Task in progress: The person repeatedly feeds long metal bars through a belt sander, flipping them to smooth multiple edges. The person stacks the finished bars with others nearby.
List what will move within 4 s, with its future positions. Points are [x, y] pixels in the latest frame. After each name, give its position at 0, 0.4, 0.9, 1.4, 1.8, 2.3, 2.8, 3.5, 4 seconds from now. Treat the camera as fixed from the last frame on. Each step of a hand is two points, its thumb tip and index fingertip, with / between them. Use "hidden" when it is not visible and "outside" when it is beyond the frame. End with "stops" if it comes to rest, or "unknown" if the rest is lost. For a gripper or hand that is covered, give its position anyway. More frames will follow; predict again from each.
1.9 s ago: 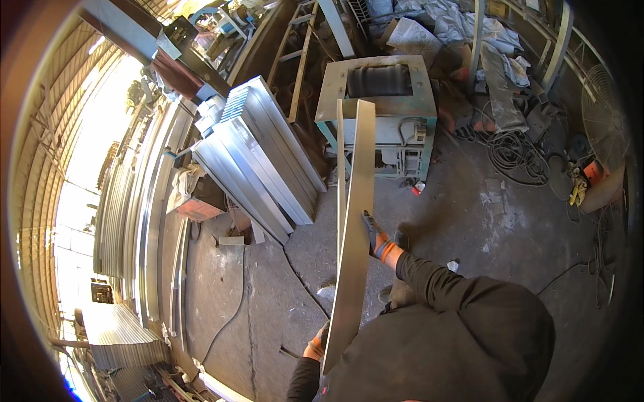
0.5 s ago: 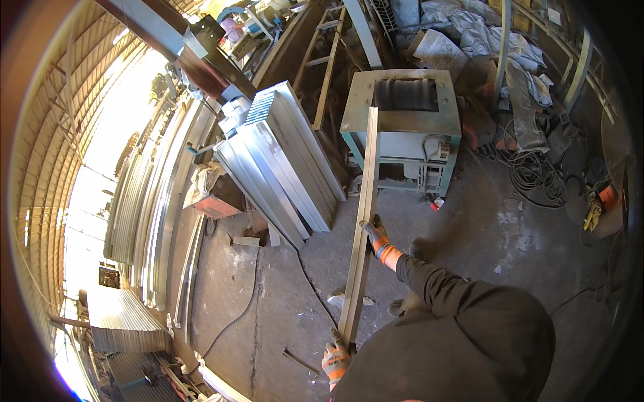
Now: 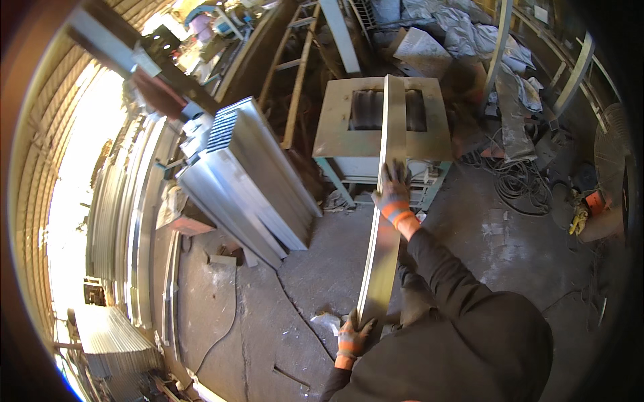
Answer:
pair of long rectangular metal bars: [387, 206] [397, 137] [393, 163] [378, 232] [376, 200] [395, 125] [393, 157] [368, 247] [304, 210]
left hand: [371, 322]/[357, 310] [392, 196]/[391, 197] [380, 256]/[379, 256] [358, 341]/[352, 337] [361, 310]/[353, 302] [396, 188]/[385, 196] [380, 243]/[374, 245] [341, 360]/[338, 355] [321, 322]/[328, 320]
right hand: [376, 191]/[387, 162] [383, 95]/[385, 85] [380, 137]/[386, 122] [363, 227]/[369, 201] [376, 188]/[385, 160] [377, 102]/[383, 90] [379, 145]/[386, 129] [373, 239]/[392, 222] [286, 226]/[295, 201]

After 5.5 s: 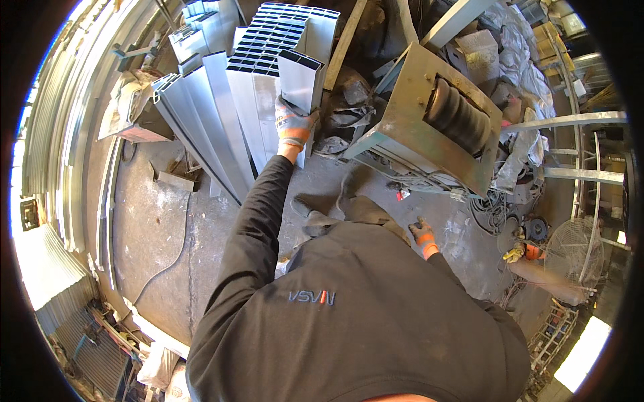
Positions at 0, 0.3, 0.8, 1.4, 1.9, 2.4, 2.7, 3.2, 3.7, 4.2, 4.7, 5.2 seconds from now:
pair of long rectangular metal bars: [300, 106] [301, 90] [304, 85] [314, 74] [317, 76] [317, 76] [317, 76] [317, 76] [317, 76] [317, 76] hidden hidden
pair of long rectangular metal bars: [191, 136] [191, 136] [191, 136] [191, 136] [191, 136] [197, 131] [202, 126] [206, 133] [207, 140] [150, 195] [211, 210] [357, 160]
left hand: [318, 109]/[287, 95] [323, 98]/[288, 85] [323, 94]/[286, 92] [335, 91]/[327, 93] [303, 104]/[304, 97] [177, 89]/[158, 79] [182, 90]/[166, 83] [186, 98]/[170, 91] [186, 112]/[169, 111] [109, 228]/[77, 232] unknown
right hand: [408, 227]/[417, 216] [403, 212]/[410, 205] [416, 194]/[421, 189] [407, 192]/[412, 187] [400, 188]/[404, 186] [393, 189]/[397, 181] [391, 207]/[396, 198] [389, 208]/[394, 198] [384, 206]/[388, 196] [376, 190]/[379, 178] [308, 271]/[280, 228] [415, 219]/[418, 203]

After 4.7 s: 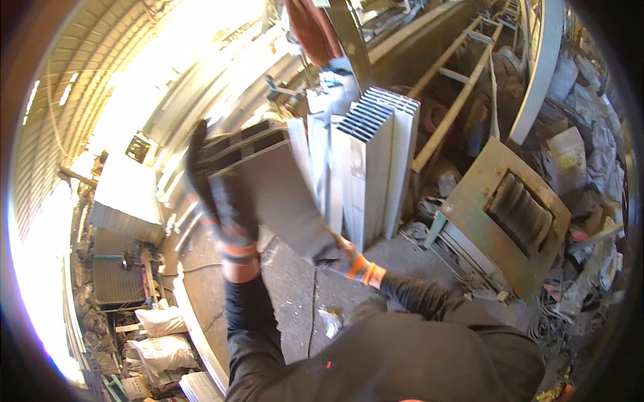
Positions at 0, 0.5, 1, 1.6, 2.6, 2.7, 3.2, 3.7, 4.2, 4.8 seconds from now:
pair of long rectangular metal bars: [287, 201] [413, 230] [427, 308] [456, 328] [510, 253] [515, 243] [513, 255] [499, 272] [515, 236] [490, 270]
left hand: [221, 170]/[191, 128] [342, 363]/[329, 341] outside/[350, 400] outside [457, 332]/[452, 325] [470, 323]/[458, 319] [436, 355]/[419, 346] [429, 359]/[417, 352] [485, 292]/[474, 291] [431, 344]/[421, 342]
right hand: [322, 269]/[321, 231] [422, 270]/[429, 257] [426, 332]/[437, 319] [465, 346]/[481, 332] [519, 225]/[537, 216] [526, 217]/[546, 202] [529, 251]/[554, 243] [507, 265]/[531, 251] [532, 197]/[541, 193] [503, 256]/[516, 246]

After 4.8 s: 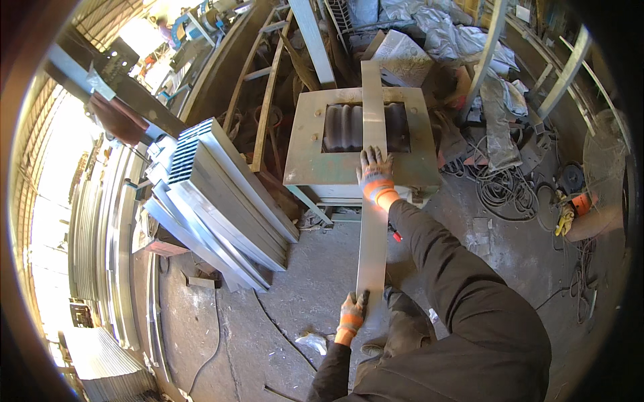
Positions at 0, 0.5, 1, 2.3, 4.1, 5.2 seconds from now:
pair of long rectangular metal bars: [375, 191] [368, 300] [372, 295] [373, 199] [373, 182] [364, 158]
left hand: [367, 292]/[361, 297] [353, 387]/[349, 385] outside/[321, 399] [356, 296]/[372, 307] [369, 293]/[375, 283] [374, 266]/[358, 266]
right hand: [360, 169]/[366, 151] [351, 291]/[359, 270] [363, 285]/[381, 256] [363, 165]/[367, 145] [357, 160]/[363, 144] [358, 137]/[362, 117]

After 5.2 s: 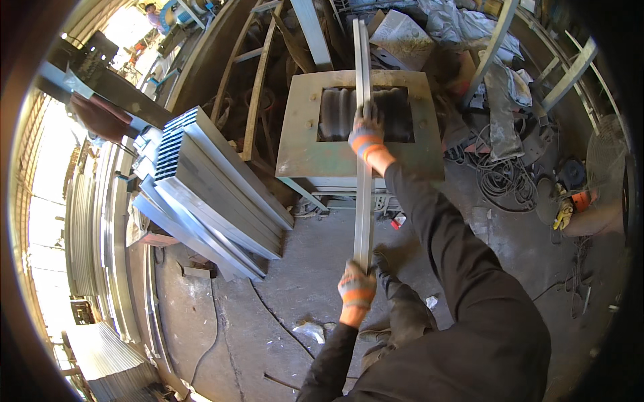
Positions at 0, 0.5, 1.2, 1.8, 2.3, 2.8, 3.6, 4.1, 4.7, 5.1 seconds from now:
pair of long rectangular metal bars: [364, 151] [370, 129] [356, 281] [350, 313] [336, 322] [335, 337] [322, 324] [354, 288] [369, 126] [370, 151]
left hand: [374, 268]/[357, 267] [370, 237]/[353, 234] [352, 381]/[338, 380] [341, 401]/[331, 399] [312, 397]/[317, 394] outside outside [334, 384]/[322, 382] [359, 199]/[354, 206] [360, 247]/[355, 254]
right hand: [358, 126]/[362, 104] [362, 103]/[364, 86] [346, 284]/[348, 264] [333, 322]/[349, 294] [344, 323]/[343, 313] [342, 322]/[334, 311] [313, 314]/[321, 291] [336, 289]/[371, 262] [353, 90]/[359, 77] [355, 133]/[364, 115]

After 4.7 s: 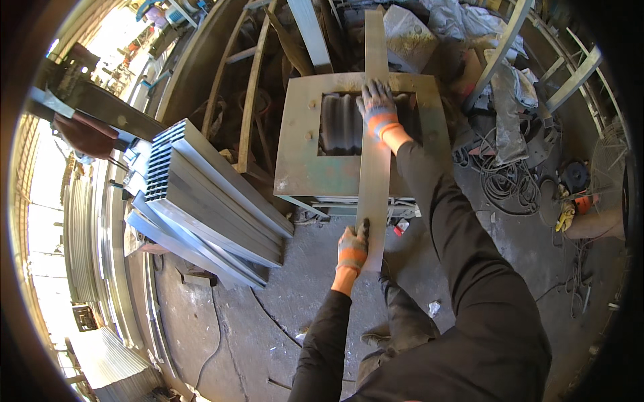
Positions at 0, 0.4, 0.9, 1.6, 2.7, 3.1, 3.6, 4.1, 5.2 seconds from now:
pair of long rectangular metal bars: [376, 141] [378, 170] [370, 291] [365, 237] [381, 192] [371, 298] [334, 358] outside [370, 174]
left hand: [366, 223]/[359, 228] [366, 273]/[361, 278] [354, 380]/[351, 378] [350, 350]/[349, 346] [369, 319]/[358, 312] [345, 385]/[352, 378] outside outside [346, 290]/[364, 295]
right hand: [357, 99]/[365, 84] [361, 149]/[371, 128] [351, 299]/[364, 277] [371, 230]/[383, 196] [359, 197]/[365, 175] [345, 300]/[353, 280] [338, 359]/[310, 348] outside [363, 129]/[365, 107]

